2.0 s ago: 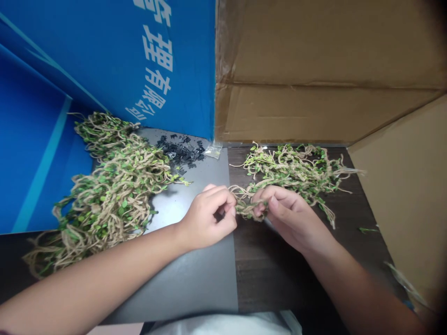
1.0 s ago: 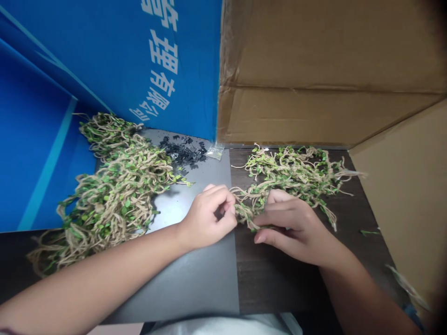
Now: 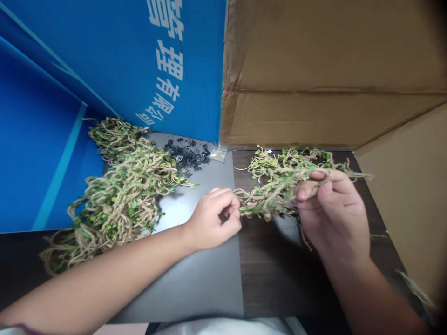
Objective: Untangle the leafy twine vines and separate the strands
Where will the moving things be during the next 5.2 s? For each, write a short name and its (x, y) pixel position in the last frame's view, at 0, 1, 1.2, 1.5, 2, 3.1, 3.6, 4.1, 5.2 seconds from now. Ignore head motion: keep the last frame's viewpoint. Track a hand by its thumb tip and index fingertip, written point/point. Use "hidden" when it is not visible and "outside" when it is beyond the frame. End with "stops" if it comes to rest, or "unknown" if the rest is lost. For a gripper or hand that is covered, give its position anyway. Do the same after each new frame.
leafy twine vine: (272, 195) (277, 199) (277, 200) (255, 201) (249, 201) (251, 203) (251, 210) (254, 210) (252, 203)
left hand: (232, 212)/(232, 218) (232, 212)/(231, 218) (232, 214)/(231, 219) (235, 213)/(233, 218) (223, 198)/(222, 206) (245, 215)/(245, 216) (246, 220)/(245, 220) (249, 222)/(248, 220) (247, 211)/(243, 215)
right hand: (317, 184)/(314, 172) (336, 182)/(332, 176) (333, 183)/(325, 171) (281, 194)/(280, 178) (260, 213)/(257, 216) (257, 217)/(251, 220) (253, 219)/(252, 223) (257, 220)/(258, 225) (255, 215)/(254, 217)

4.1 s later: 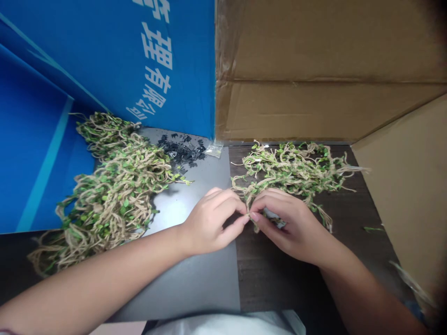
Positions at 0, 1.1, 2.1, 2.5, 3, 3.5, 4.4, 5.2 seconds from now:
left hand: (246, 218)/(244, 216) (244, 207)/(240, 212) (238, 210)/(238, 214) (240, 210)/(239, 213) (239, 211)/(237, 216) (234, 213)/(234, 219) (236, 208)/(234, 216) (235, 209)/(234, 214)
right hand: (253, 216)/(255, 222) (252, 211)/(251, 213) (248, 212)/(247, 215) (249, 210)/(248, 213) (249, 212)/(249, 217) (247, 216)/(246, 222) (247, 213)/(248, 216) (248, 211)/(248, 216)

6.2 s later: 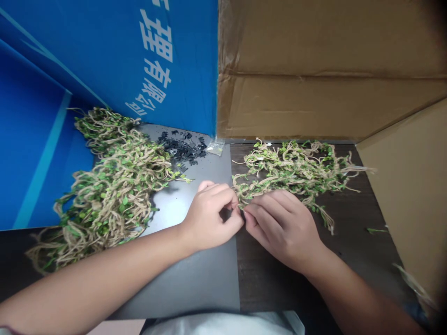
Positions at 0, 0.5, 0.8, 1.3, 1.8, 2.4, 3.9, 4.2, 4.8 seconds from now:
right hand: (246, 212)/(246, 215) (252, 211)/(247, 215) (250, 212)/(245, 211) (251, 208)/(249, 213) (250, 208)/(247, 214) (248, 212)/(245, 210) (246, 226)/(257, 226) (250, 211)/(254, 217) (254, 213)/(260, 212)

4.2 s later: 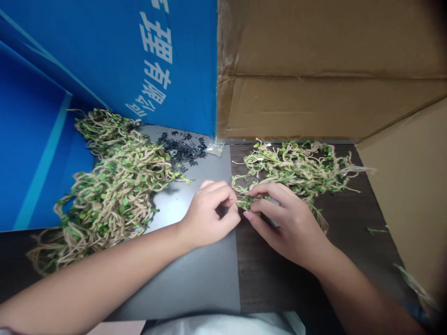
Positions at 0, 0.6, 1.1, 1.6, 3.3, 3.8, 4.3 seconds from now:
leafy twine vine: (247, 201) (251, 201) (254, 199) (252, 199) (297, 183) (280, 192) (282, 215)
left hand: (232, 204)/(232, 209) (231, 206)/(231, 211) (230, 204)/(230, 210) (229, 204)/(229, 209) (229, 207)/(230, 214) (229, 211)/(227, 218) (230, 202)/(224, 211)
right hand: (250, 212)/(254, 217) (254, 213)/(260, 212) (273, 198)/(268, 200) (262, 205)/(261, 211) (317, 176)/(308, 170) (322, 179)/(300, 158) (370, 258)/(311, 261)

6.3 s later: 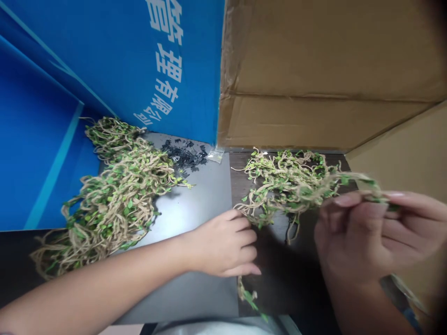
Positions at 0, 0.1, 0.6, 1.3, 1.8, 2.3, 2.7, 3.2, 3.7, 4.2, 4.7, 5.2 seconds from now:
leafy twine vine: (272, 207) (273, 205) (254, 195) (244, 204) (244, 204) (247, 205) (248, 204) (250, 205) (252, 204) (249, 204) (247, 204) (249, 207)
left hand: (263, 277)/(244, 254) (262, 266)/(233, 249) (238, 207)/(237, 203) (243, 218)/(241, 219) (240, 214)/(239, 213) (242, 213)/(242, 211) (242, 214)/(249, 209) (243, 213)/(244, 213) (242, 215)/(242, 213) (240, 212)/(238, 210) (239, 210)/(240, 209) (242, 219)/(244, 217)
right hand: (362, 200)/(390, 195) (395, 192)/(421, 189) (275, 200)/(278, 197) (248, 220)/(249, 218) (249, 216)/(246, 219) (253, 215)/(251, 218) (255, 216)/(252, 220) (254, 210)/(253, 211) (254, 212)/(253, 215) (251, 210)/(250, 211) (248, 216)/(243, 209) (254, 216)/(250, 219)

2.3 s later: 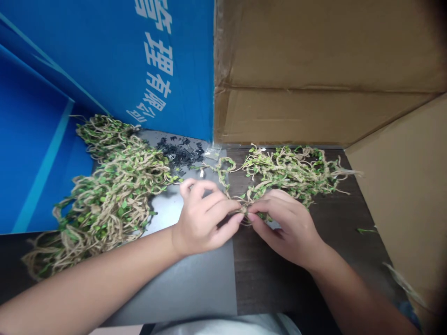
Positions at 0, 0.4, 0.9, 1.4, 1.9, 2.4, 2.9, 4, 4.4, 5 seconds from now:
left hand: (239, 212)/(239, 209) (239, 213)/(246, 208) (240, 211)/(241, 211) (240, 213)/(239, 212) (238, 210)/(235, 208) (236, 208)/(237, 208) (239, 217)/(241, 215) (242, 220)/(241, 219) (239, 217)/(242, 215) (239, 214)/(242, 214)
right hand: (250, 214)/(249, 216) (253, 214)/(249, 218) (251, 208)/(250, 209) (251, 210)/(251, 214) (248, 208)/(247, 210) (246, 215)/(240, 208) (252, 214)/(247, 218) (255, 216)/(255, 221) (258, 213)/(259, 219) (251, 212)/(249, 215)

